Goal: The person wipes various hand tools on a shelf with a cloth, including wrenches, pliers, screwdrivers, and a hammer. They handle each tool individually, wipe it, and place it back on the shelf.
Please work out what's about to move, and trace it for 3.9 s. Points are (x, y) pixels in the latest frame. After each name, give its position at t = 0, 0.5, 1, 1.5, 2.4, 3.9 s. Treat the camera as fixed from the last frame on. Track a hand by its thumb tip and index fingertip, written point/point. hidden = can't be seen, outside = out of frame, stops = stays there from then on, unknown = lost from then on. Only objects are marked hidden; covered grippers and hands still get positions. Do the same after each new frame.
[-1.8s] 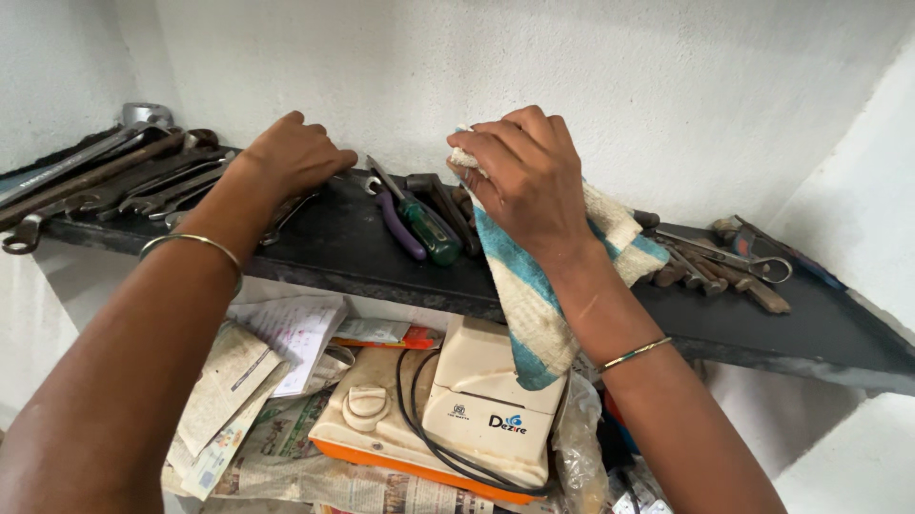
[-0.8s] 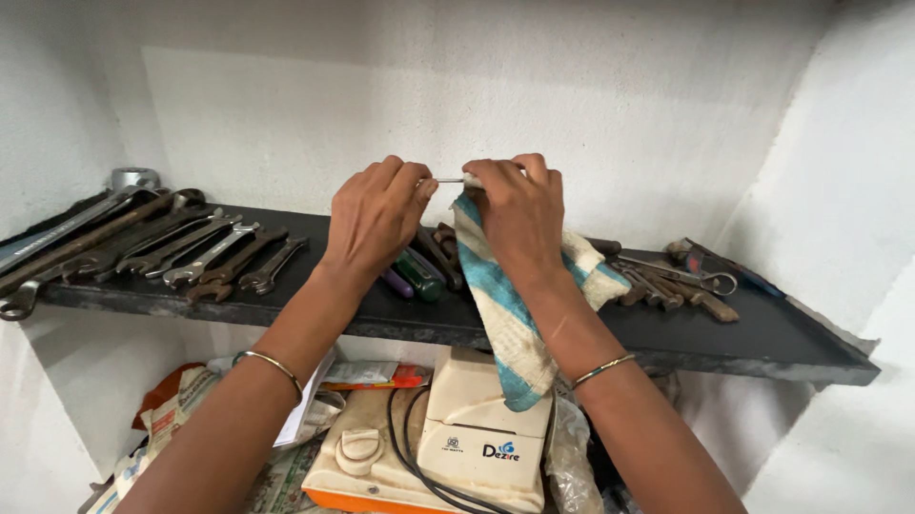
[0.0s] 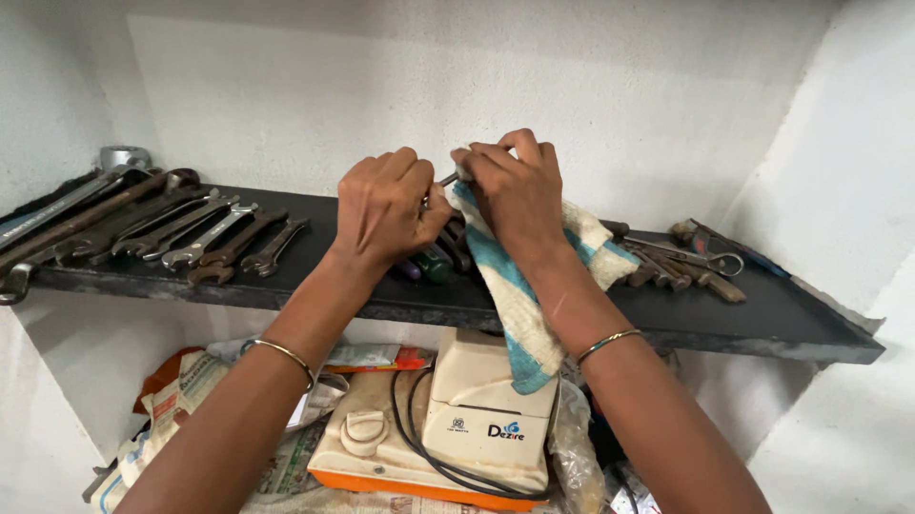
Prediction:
small silver open-end wrench: (446, 181) (442, 162) (446, 160) (454, 170) (445, 170) (270, 233)
left hand: (436, 187)/(422, 191) (432, 173)/(426, 170) (430, 165)/(428, 155) (431, 185)/(432, 178) (431, 168)/(422, 178) (267, 219)/(253, 204)
right hand: (469, 171)/(459, 155) (449, 182)/(447, 158) (475, 166)/(469, 149) (485, 164)/(474, 157) (479, 155)/(468, 145) (485, 174)/(471, 154)

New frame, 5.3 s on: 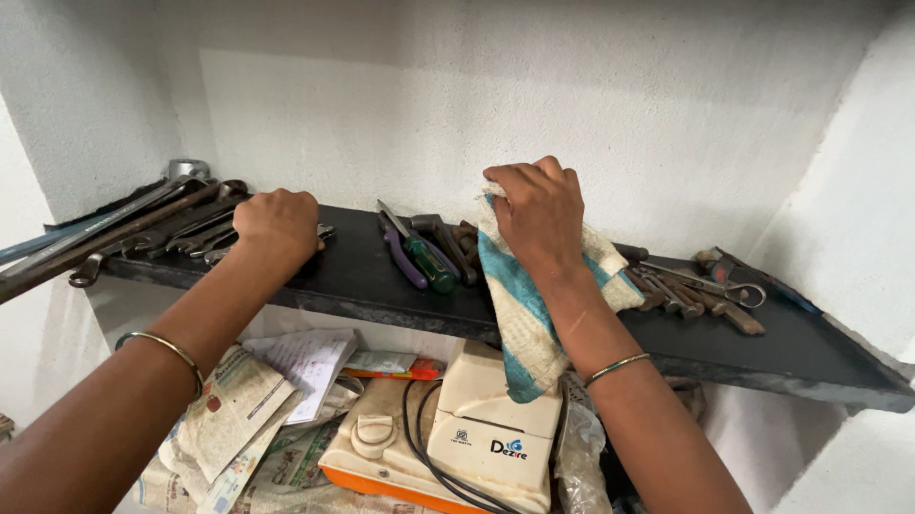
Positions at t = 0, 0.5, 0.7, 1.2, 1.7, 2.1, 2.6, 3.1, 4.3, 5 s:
blue and white striped cloth: (532, 300) (530, 296) (551, 303) (717, 335) (731, 328) (726, 330) (724, 329) (652, 328) (627, 312) (628, 319)
silver offset ring spanner: (701, 280) (701, 280) (701, 280) hidden hidden hidden (563, 208) (546, 210) (535, 212) (524, 208)
left hand: (320, 248)/(296, 223) (408, 252)/(375, 238) (472, 247)/(445, 245) (631, 235)/(613, 234) (687, 265)/(684, 265) (686, 238)/(690, 235) (531, 217)/(547, 204) (525, 216)/(538, 204) (541, 219)/(513, 214) (525, 208)/(502, 225)
right hand: (500, 197)/(489, 174) (505, 169)/(507, 154) (517, 172)/(530, 166) (759, 218)/(770, 230) (769, 227)/(781, 244) (763, 225)/(773, 241) (742, 213)/(752, 223) (561, 232)/(557, 190) (601, 216)/(599, 192) (549, 213)/(539, 197)

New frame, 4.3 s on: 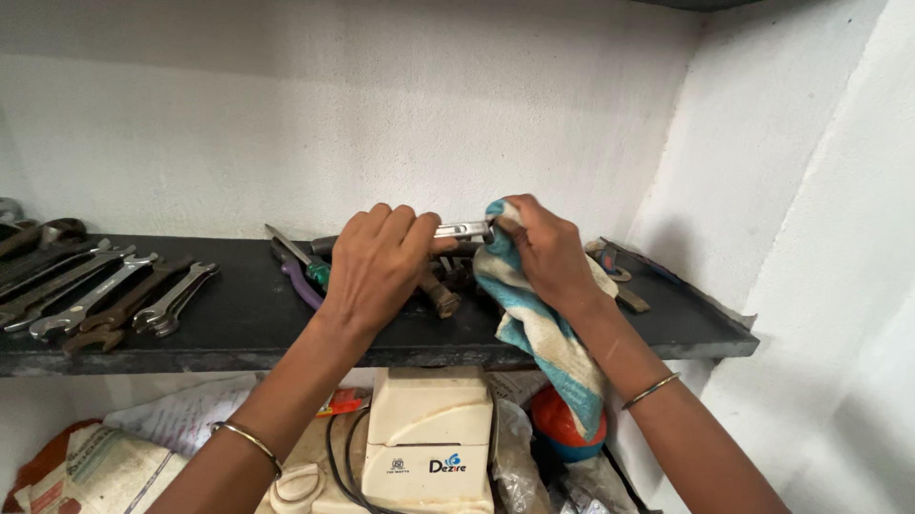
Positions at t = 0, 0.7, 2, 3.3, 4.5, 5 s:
blue and white striped cloth: (540, 314) (546, 322) (544, 323) (539, 326) (530, 320) (505, 340)
silver offset ring spanner: (446, 230) (435, 228) (447, 237) (452, 236) (446, 223) (403, 206)
left hand: (451, 236)/(422, 233) (433, 225)/(411, 245) (442, 247)/(427, 253) (447, 244)/(429, 252) (441, 232)/(432, 219) (407, 217)/(401, 197)
right hand: (505, 225)/(500, 203) (458, 229)/(446, 214) (449, 253)/(453, 232) (458, 243)/(462, 235) (479, 221)/(491, 208) (440, 238)/(455, 231)

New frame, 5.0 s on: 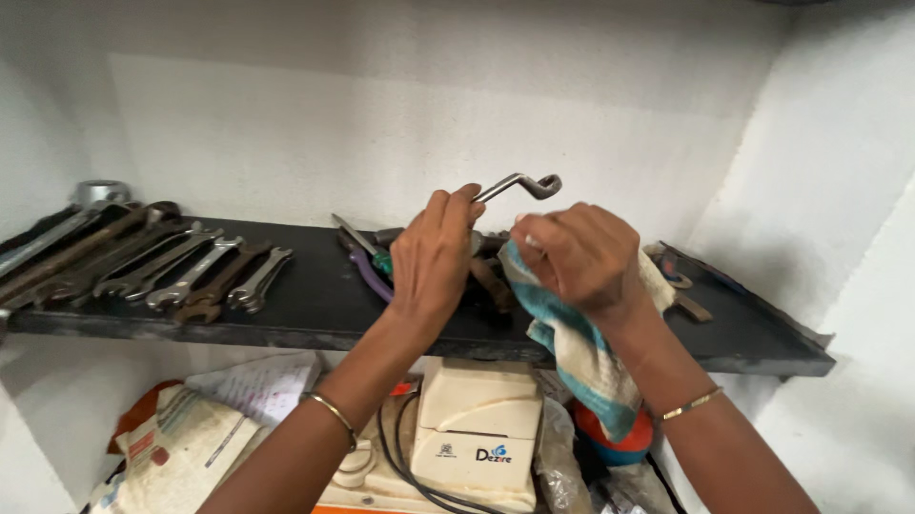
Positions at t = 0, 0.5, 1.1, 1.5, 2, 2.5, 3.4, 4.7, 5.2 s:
blue and white striped cloth: (575, 336) (508, 310) (496, 303) (497, 303) (498, 305) (518, 349) (641, 322) (616, 309) (646, 273)
silver offset ring spanner: (479, 198) (280, 162) (50, 229) (64, 224) (72, 221) hidden hidden hidden hidden
long dark metal rod with flat head: (512, 244) (512, 244) (512, 244) (512, 244) (512, 244) (531, 237) (563, 225) (568, 207) (572, 197)
left hand: (477, 208)/(472, 188) (263, 184)/(272, 164) (5, 246)/outside (28, 234)/(4, 228) (41, 229)/(29, 230) (352, 154)/(336, 164) (532, 258)/(523, 227) (540, 235)/(536, 206) (536, 234)/(532, 202)
right hand: (513, 232)/(530, 225) (350, 283)/(343, 276) (330, 282)/(336, 269) (330, 285)/(335, 273) (327, 287)/(332, 275) (457, 252)/(471, 246) (588, 297)/(587, 253) (565, 237)/(562, 207) (648, 192)/(630, 173)

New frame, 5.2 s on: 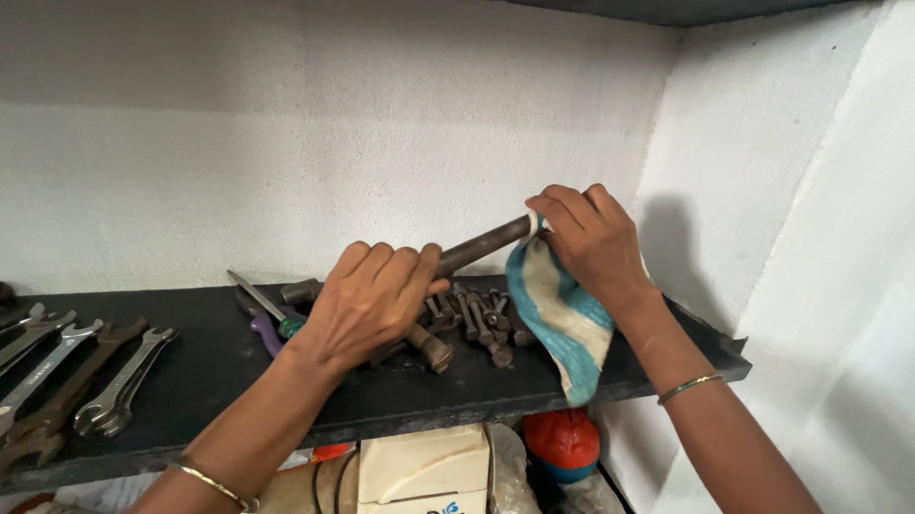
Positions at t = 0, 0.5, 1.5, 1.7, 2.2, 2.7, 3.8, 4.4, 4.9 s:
blue and white striped cloth: (560, 307) (554, 321) (553, 319) (546, 328) (536, 360) (541, 364) (549, 357) (554, 353) (571, 354)
long dark metal rod with flat head: (465, 253) (464, 252) (559, 181) (544, 199) (492, 242) (468, 263) (492, 268) (511, 278) (532, 305)
purple-handled pliers: (265, 328) (265, 328) (310, 343) (319, 344) (330, 351) (323, 361) (348, 359) stops
green-handled screwdriver: (289, 324) (289, 324) (304, 352) (314, 354) (384, 363) (343, 340) (386, 360) stops
dark L-shaped socket wrench: (303, 293) (303, 293) (303, 293) (345, 344) (405, 345) (350, 318) hidden hidden (390, 326)
large rusty bolt: (429, 346) (429, 346) (429, 346) (430, 347) (480, 373) (492, 382) (488, 362) stops
short rusty bolt with nut: hidden hidden (362, 319) (372, 322) (427, 324) hidden hidden hidden (419, 319)
short rusty bolt with orange threads: hidden hidden (379, 300) (390, 306) (437, 305) hidden hidden hidden (435, 306)
left hand: (441, 283)/(431, 248) (437, 279)/(425, 237) (352, 407)/(327, 302) (372, 412)/(339, 311) (463, 410)/(387, 316) (513, 352)/(428, 292) (478, 324)/(402, 268) (447, 317)/(424, 309) (509, 377)/(498, 395)
right hand: (553, 223)/(532, 205) (483, 247)/(479, 229) (553, 217)/(551, 186) (543, 226)/(532, 198) (494, 254)/(475, 223) (474, 277)/(456, 246) (492, 264)/(464, 239) (497, 266)/(483, 249) (488, 305)/(491, 284)

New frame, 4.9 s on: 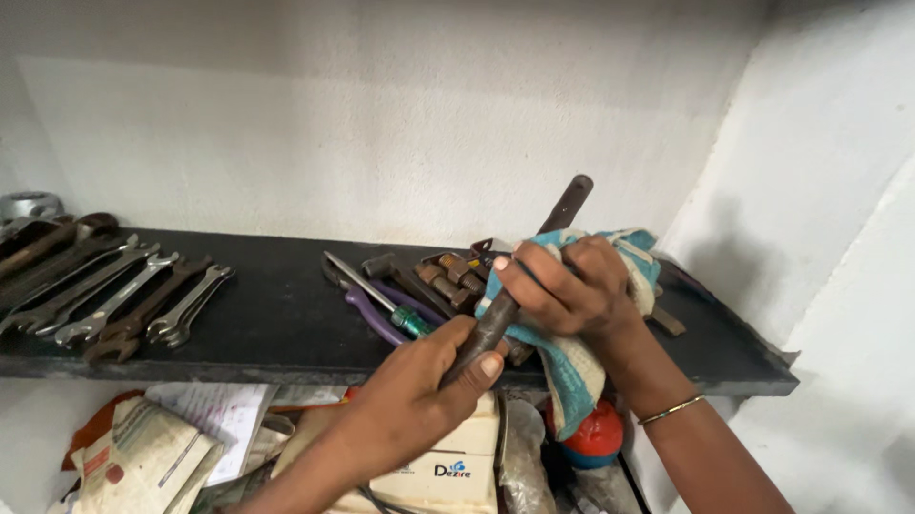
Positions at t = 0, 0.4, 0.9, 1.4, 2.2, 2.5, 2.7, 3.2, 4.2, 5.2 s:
blue and white striped cloth: (575, 343) (558, 341) (549, 324) (548, 324) (543, 332) (543, 332) (540, 333) (539, 330) (543, 339) (549, 340)
long dark metal rod with flat head: (518, 286) (459, 337) (288, 353) (245, 345) (241, 314) (248, 308) (236, 301) (230, 294) (235, 293) (225, 305)
left hand: (502, 354)/(493, 371) (410, 442)/(443, 443) (267, 436)/(290, 423) (249, 386)/(273, 396) (247, 390)/(251, 367) (241, 363)/(239, 343) (233, 345)/(232, 323) (224, 340)/(227, 321) (223, 325)/(229, 309) (458, 436)/(446, 365)
right hand: (498, 282)/(502, 262) (525, 215)/(522, 202) (549, 221)/(532, 204) (544, 222)/(524, 207) (530, 232)/(515, 223) (530, 235)/(514, 230) (528, 234)/(512, 229) (527, 234)/(510, 229) (519, 243)/(500, 237) (529, 242)/(527, 238)

